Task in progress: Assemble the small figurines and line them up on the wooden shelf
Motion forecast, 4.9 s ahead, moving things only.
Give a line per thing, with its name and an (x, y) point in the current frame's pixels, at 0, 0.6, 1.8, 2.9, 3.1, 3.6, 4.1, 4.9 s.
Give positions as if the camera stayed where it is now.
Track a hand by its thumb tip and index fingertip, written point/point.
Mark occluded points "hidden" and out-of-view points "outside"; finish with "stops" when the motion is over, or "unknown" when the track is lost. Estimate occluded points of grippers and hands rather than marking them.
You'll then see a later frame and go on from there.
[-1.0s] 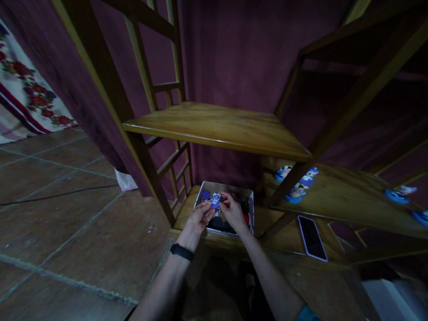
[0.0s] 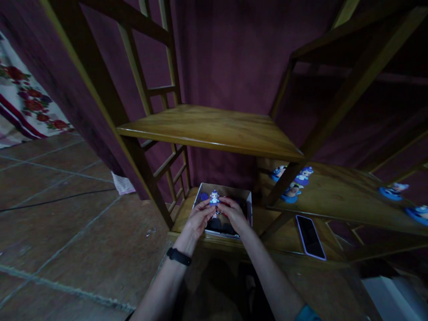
purple and white figurine on a round base: (215, 198) (214, 199) (247, 310) (284, 280) (288, 270) (291, 268) (312, 262) (363, 265)
left hand: (215, 208)/(214, 200) (217, 210)/(213, 201) outside/(233, 296) outside/(265, 275) (303, 311)/(266, 269) (305, 304)/(272, 262) (306, 289)/(290, 259) (356, 293)/(328, 254)
right hand: (219, 205)/(218, 199) (218, 207)/(218, 201) outside/(251, 293) (309, 316)/(286, 267) (315, 301)/(291, 261) (325, 300)/(294, 255) (354, 316)/(320, 254) outside/(358, 255)

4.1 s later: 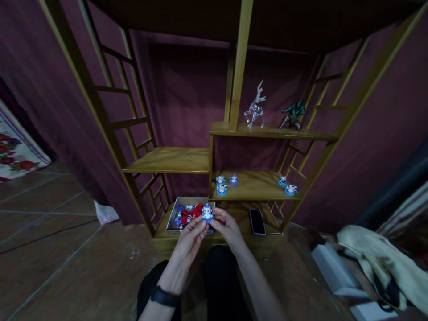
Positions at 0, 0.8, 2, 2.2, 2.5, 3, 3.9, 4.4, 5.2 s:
purple and white figurine on a round base: (207, 213) (224, 210) (231, 209) (232, 206) (237, 198) (240, 188) stops
left hand: (206, 224)/(204, 216) (222, 220)/(218, 211) (227, 215)/(226, 209) (227, 213)/(227, 208) (221, 218)/(220, 212) (209, 226)/(209, 219) (203, 235)/(202, 226) (202, 236)/(201, 228) (200, 239)/(199, 231)
right hand: (211, 222)/(211, 210) (225, 221)/(224, 207) (230, 219)/(233, 200) (232, 216)/(235, 199) (236, 206)/(240, 191) (239, 195)/(244, 182) (236, 192)/(239, 180) (237, 193)/(238, 181) (236, 193)/(236, 183)

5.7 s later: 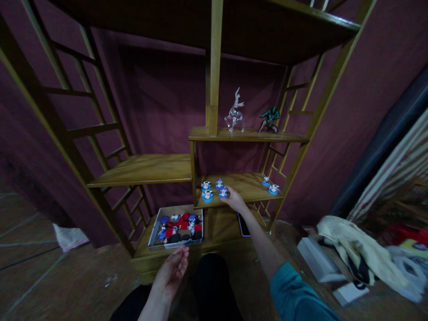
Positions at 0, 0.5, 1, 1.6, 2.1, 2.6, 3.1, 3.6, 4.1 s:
left hand: (184, 255)/(182, 247) (183, 257)/(182, 248) (181, 260)/(180, 251) (168, 284)/(167, 271) (155, 272)/(154, 263) (147, 245)/(146, 240) (154, 228)/(154, 223) (149, 228)/(148, 224) (149, 226)/(148, 222)
right hand: (222, 199)/(222, 188) (222, 199)/(222, 187) (223, 200)/(223, 187) (222, 201)/(223, 188) (222, 201)/(224, 187) (224, 197)/(228, 186) (222, 199)/(228, 188) (213, 226)/(213, 217) (184, 223)/(181, 217)

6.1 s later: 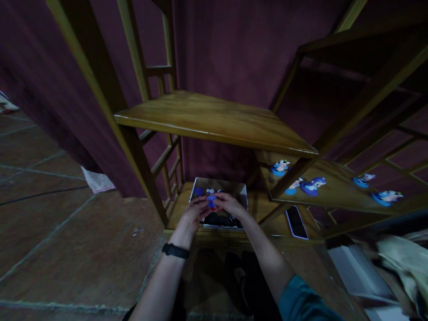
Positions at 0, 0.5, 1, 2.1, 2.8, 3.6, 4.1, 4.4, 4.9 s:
round purple base: (211, 202) (209, 197) (201, 197) (206, 198) (206, 197) (205, 198) stops
purple and white figurine: (222, 195) (222, 195) (222, 195) (213, 194) stops
left hand: (209, 203)/(208, 199) (208, 202)/(205, 199) (199, 199)/(197, 198) (208, 200)/(206, 198) (211, 200)/(208, 198) (211, 199)/(209, 196) (206, 199)/(204, 198) stops
right hand: (211, 201)/(209, 199) (222, 190)/(218, 189) (234, 208)/(228, 206) (216, 196)/(216, 193) (214, 198)/(213, 193) (214, 198)/(214, 193) (213, 198)/(212, 191) stops

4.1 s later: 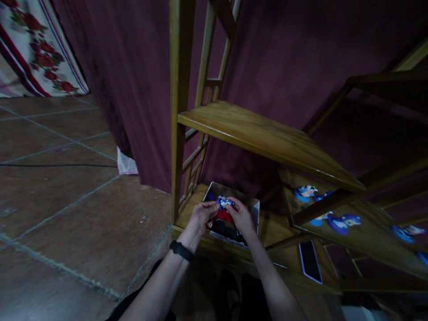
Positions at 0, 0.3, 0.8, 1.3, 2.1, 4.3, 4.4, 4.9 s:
round purple base: (219, 203) (220, 202) (219, 204) (228, 227) outside outside outside outside
purple and white figurine: (226, 202) (226, 202) (226, 204) (230, 217) (288, 306) outside outside outside
left hand: (222, 205)/(219, 204) (223, 205)/(220, 204) (222, 207)/(219, 205) (228, 224)/(223, 216) outside outside outside unknown
right hand: (227, 206)/(227, 199) (227, 205)/(226, 199) (226, 207)/(225, 200) (233, 224)/(232, 211) outside unknown

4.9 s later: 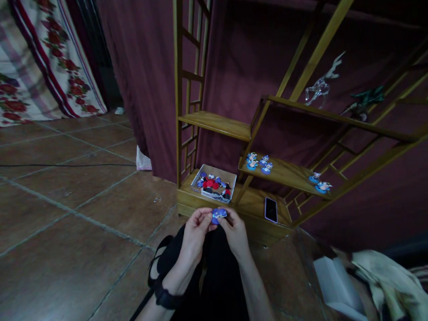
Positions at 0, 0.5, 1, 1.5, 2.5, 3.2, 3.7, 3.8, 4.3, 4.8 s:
purple and white figurine: (221, 214) (224, 223) (211, 216) (215, 217) (223, 223) (227, 221) (217, 213) (213, 213) (222, 217) (221, 216)
left hand: (214, 216)/(212, 211) (215, 222)/(214, 216) (209, 222)/(208, 217) (212, 223)/(211, 218) (216, 222)/(214, 213) (220, 224)/(219, 215) (213, 218)/(211, 212) (211, 219)/(209, 213) (219, 223)/(216, 217) (221, 224)/(218, 219)
right hand: (221, 219)/(220, 210) (223, 224)/(220, 217) (219, 222)/(216, 216) (221, 222)/(219, 220) (232, 224)/(227, 217) (231, 227)/(230, 217) (232, 219)/(228, 214) (231, 219)/(229, 214) (222, 222)/(220, 218) (223, 223)/(221, 221)

